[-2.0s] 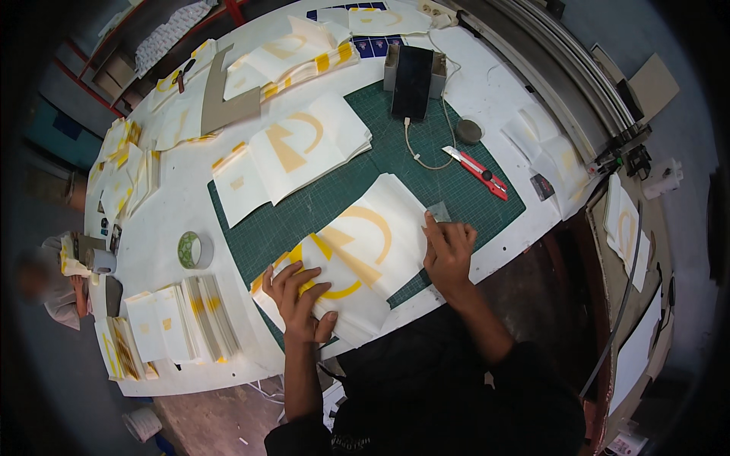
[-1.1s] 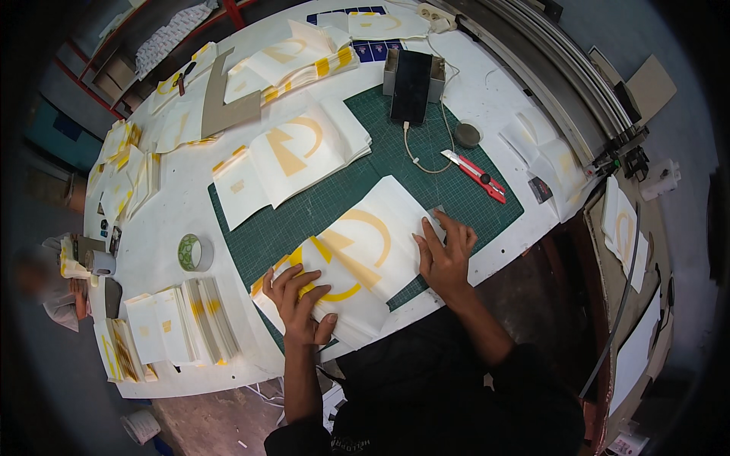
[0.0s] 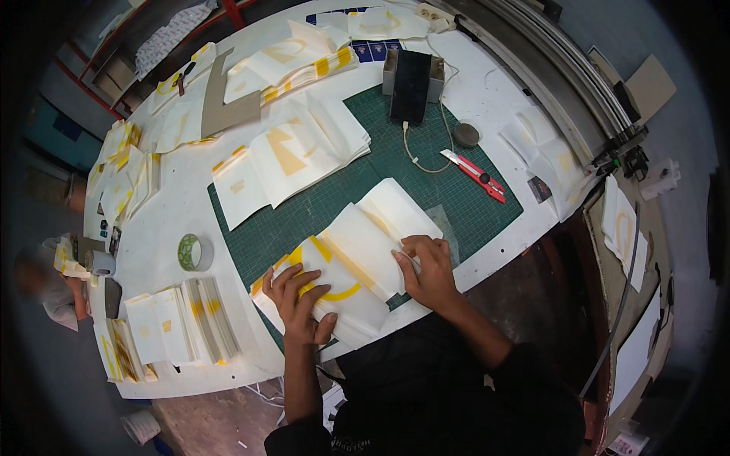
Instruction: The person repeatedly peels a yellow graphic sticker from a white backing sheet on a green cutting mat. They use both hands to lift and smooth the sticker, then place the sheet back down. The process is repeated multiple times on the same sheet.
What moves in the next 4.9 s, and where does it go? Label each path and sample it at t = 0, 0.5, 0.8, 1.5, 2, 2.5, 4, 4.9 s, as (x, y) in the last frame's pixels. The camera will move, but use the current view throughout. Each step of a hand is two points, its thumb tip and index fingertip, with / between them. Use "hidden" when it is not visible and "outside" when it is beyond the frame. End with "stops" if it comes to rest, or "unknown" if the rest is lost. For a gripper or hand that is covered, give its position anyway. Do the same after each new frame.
left hand: (338, 308)/(326, 288) (337, 309)/(323, 295) (333, 313)/(324, 293) (333, 302)/(316, 282) (335, 297)/(327, 270) (334, 293)/(320, 267) unknown
right hand: (397, 260)/(404, 247) (359, 315)/(358, 300) (408, 249)/(420, 229) (355, 309)/(354, 292) (352, 318)/(361, 283) (363, 294)/(349, 249) (396, 258)/(345, 219) (404, 216)/(379, 212)

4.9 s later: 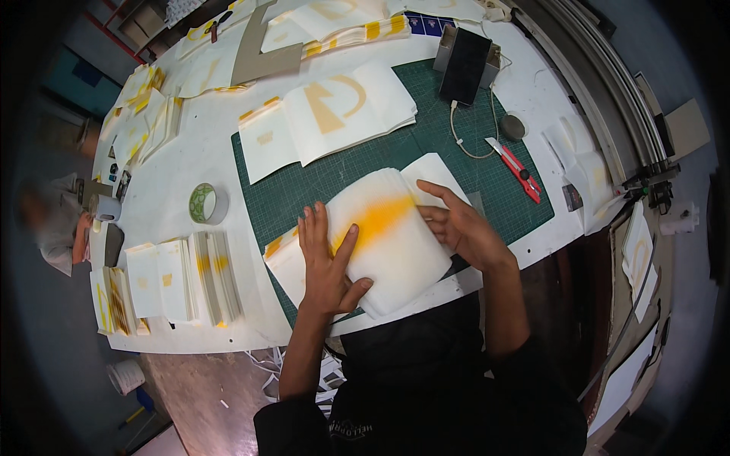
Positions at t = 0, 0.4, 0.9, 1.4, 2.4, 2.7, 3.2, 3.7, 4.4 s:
right hand: (450, 198)/(418, 188) (447, 193)/(418, 179) (452, 212)/(413, 186) (446, 233)/(415, 190) (395, 264)/(390, 228) (453, 213)/(468, 200) (456, 217)/(469, 209) (436, 240)/(443, 239) (384, 296)/(382, 285)

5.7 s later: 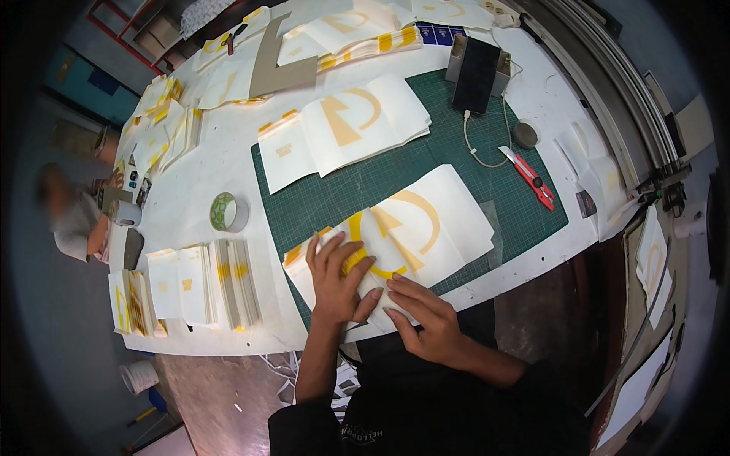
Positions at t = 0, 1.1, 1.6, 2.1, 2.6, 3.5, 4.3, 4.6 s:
left hand: (381, 283)/(373, 257) (384, 290)/(374, 272) (383, 292)/(373, 272) (383, 290)/(374, 271) (382, 291)/(373, 270) (383, 290)/(373, 270) (385, 290)/(376, 277) (385, 292)/(380, 274)
right hand: (394, 311)/(392, 296) (514, 142)/(520, 133) (501, 188)/(504, 189) (468, 233)/(487, 215) (456, 245)/(470, 228) (472, 242)/(474, 238) (401, 304)/(408, 284) (462, 251)/(474, 235)

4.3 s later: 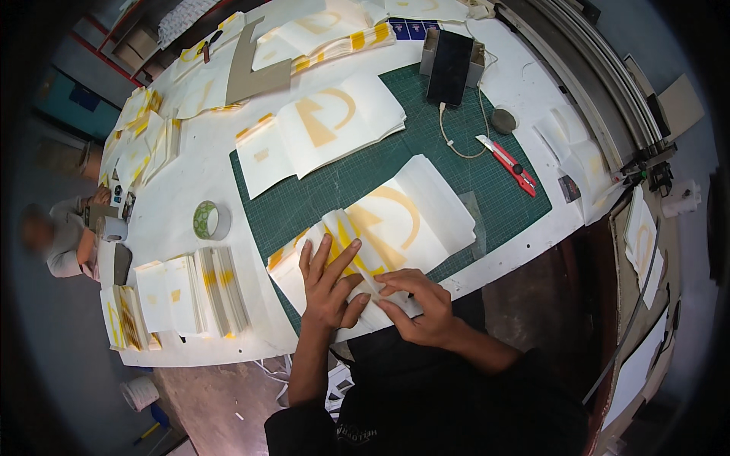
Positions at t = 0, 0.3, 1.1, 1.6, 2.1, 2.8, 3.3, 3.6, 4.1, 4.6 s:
left hand: (368, 288)/(359, 275) (369, 290)/(362, 272) (378, 299)/(357, 266) (377, 291)/(351, 269) (367, 284)/(350, 276) (359, 286)/(350, 270) (356, 279)/(345, 273) stops
right hand: (386, 301)/(390, 280) (444, 244)/(454, 227) (429, 252)/(444, 233) (444, 230)/(461, 216) (421, 248)/(434, 228) (446, 231)/(463, 218) (446, 231)/(461, 220) (445, 231)/(461, 219) (420, 267)/(425, 253) (425, 260)/(437, 227)

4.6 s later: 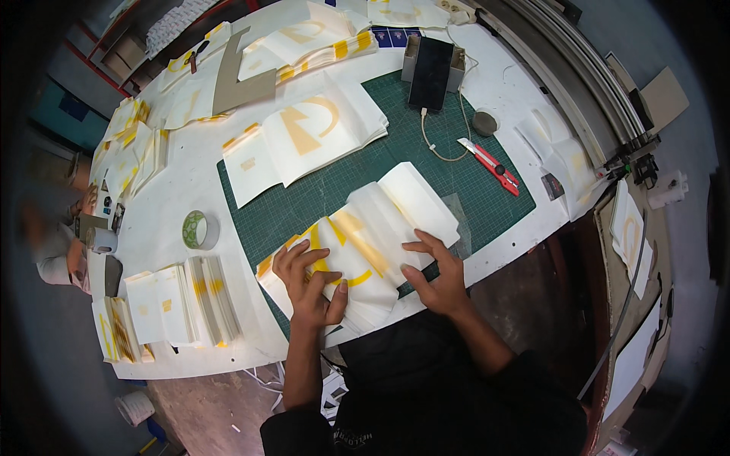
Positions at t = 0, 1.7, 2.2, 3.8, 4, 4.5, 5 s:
left hand: (342, 282)/(336, 278) (354, 290)/(341, 272) (353, 290)/(339, 272) (355, 292)/(340, 271) (354, 292)/(340, 272) (356, 292)/(342, 273) (349, 289)/(347, 270)
right hand: (413, 262)/(423, 229) (445, 223)/(455, 217) (448, 224)/(454, 224) (448, 227)/(451, 226) (422, 249)/(427, 247) (406, 248)/(414, 233) (368, 309)/(369, 287)

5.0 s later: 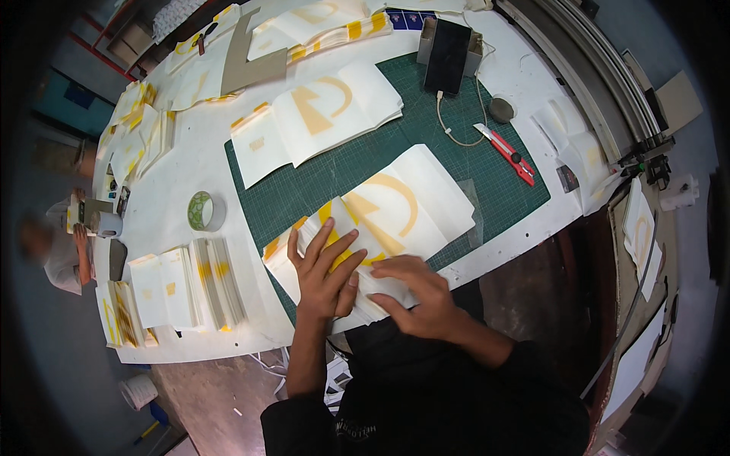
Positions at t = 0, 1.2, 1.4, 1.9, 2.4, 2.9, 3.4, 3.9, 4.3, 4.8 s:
right hand: (378, 295)/(379, 273) (417, 255)/(419, 240) (427, 232)/(438, 223) (390, 277)/(394, 271) (440, 241)/(442, 228) (383, 279)/(385, 260) (451, 214)/(467, 200) (463, 211)/(467, 203) (451, 218)/(456, 210) (457, 218)/(457, 207)

